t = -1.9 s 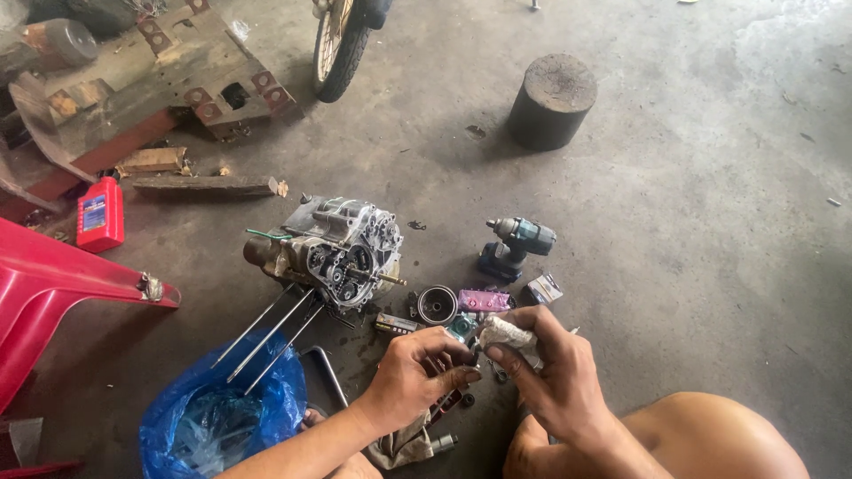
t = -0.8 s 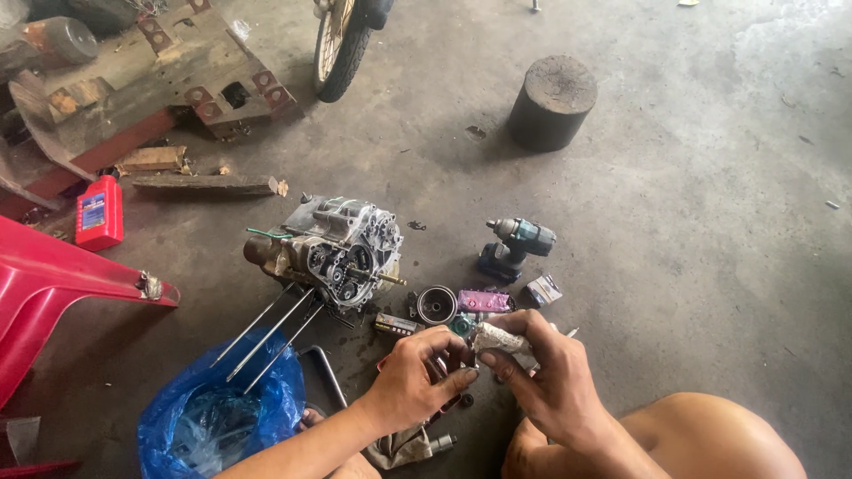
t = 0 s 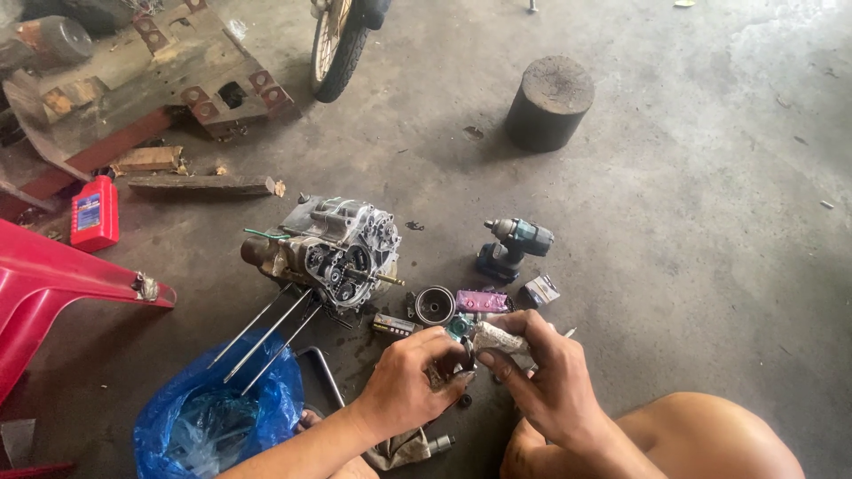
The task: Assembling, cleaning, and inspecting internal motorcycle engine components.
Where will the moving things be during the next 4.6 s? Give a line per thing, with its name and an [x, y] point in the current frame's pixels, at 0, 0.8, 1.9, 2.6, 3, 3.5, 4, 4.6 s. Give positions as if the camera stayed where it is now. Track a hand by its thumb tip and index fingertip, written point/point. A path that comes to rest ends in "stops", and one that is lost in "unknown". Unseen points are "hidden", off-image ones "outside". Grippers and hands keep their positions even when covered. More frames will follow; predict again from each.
crumpled silver sealant tube: [502, 341] [498, 341] [498, 340] [494, 345] [494, 346] [494, 343] [489, 350] [486, 349]
right hand: [487, 356]/[496, 323] [485, 355]/[492, 323] [483, 356]/[492, 326] [481, 361]/[489, 328] [480, 362]/[489, 328] [482, 359]/[487, 327] [479, 367]/[482, 335] [474, 370]/[478, 336]

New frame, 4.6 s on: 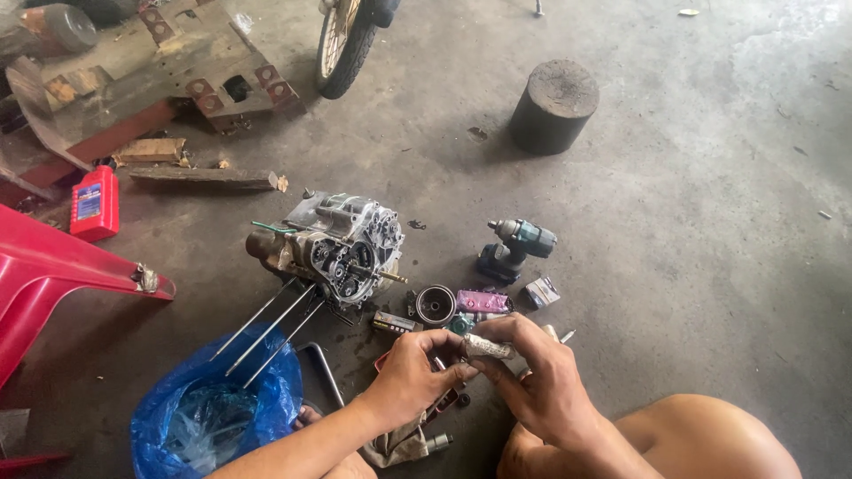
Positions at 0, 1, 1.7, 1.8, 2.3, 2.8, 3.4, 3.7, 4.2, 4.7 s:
small black oil seal ring: [461, 355] [437, 330] [443, 337] [443, 336] [446, 338] [445, 336] [444, 337] [447, 340] stops
left hand: [476, 372]/[471, 362] [431, 335]/[435, 335] [436, 335]/[439, 336] [438, 337]/[440, 338] [442, 356]/[445, 348] [440, 346]/[444, 344] [445, 365]/[445, 350] [446, 369]/[448, 349] [443, 364]/[442, 342] [449, 368]/[448, 345]
right hand: [478, 368]/[482, 334] [483, 348]/[502, 348] [443, 366]/[446, 303] [441, 363]/[448, 303] [453, 366]/[450, 315] [452, 370]/[448, 307] [467, 334]/[450, 319] [470, 330]/[457, 320] [450, 351]/[448, 324] [466, 328]/[450, 327]

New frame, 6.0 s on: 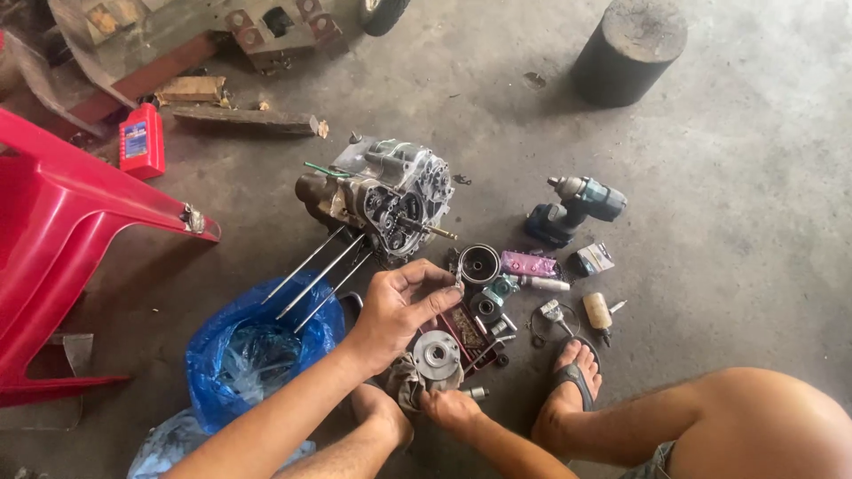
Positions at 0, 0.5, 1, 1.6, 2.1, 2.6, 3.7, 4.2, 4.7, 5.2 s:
small black oil seal ring: [457, 277] [456, 281] [444, 285] [483, 305] [516, 319] [527, 332] [522, 344] [518, 332] [510, 337] [511, 335]
round aluminium cover plate: [437, 355] [436, 364] [441, 382] [486, 304] [504, 335] [503, 339] [503, 345] [520, 330] [511, 334] [512, 334]
dirty beige rag: [413, 386] [432, 401] stops
left hand: [455, 296]/[457, 292] [448, 298]/[450, 288] [430, 297]/[437, 288] [478, 339]/[480, 317] [512, 345]/[515, 326] [498, 362]/[506, 350] [507, 366]/[517, 328] [508, 335]/[485, 270] [500, 338]/[491, 305] [502, 339]/[490, 310]
right hand: [434, 411]/[429, 396] [441, 389]/[429, 331] [428, 369]/[432, 356] [526, 283]/[507, 288] [553, 314]/[523, 308] [552, 318]/[526, 312] [545, 324]/[519, 316] [527, 359]/[531, 299] [517, 355]/[526, 303] [525, 353]/[523, 304]

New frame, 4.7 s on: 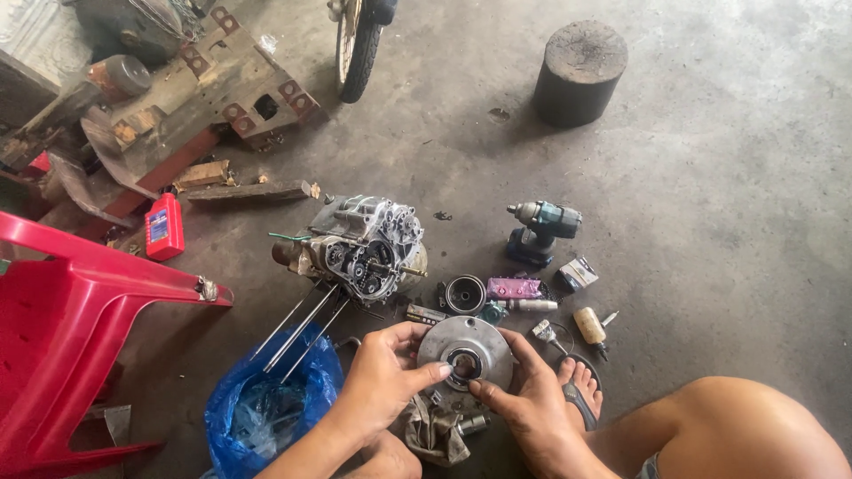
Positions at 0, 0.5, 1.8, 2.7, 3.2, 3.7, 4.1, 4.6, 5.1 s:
right hand: [471, 384]/[484, 332] [475, 382]/[480, 334] [473, 367]/[477, 357] [468, 380]/[467, 340] [463, 385]/[467, 342] [462, 381]/[466, 341] [462, 377]/[467, 339] [468, 373]/[467, 335] [467, 376]/[464, 345]

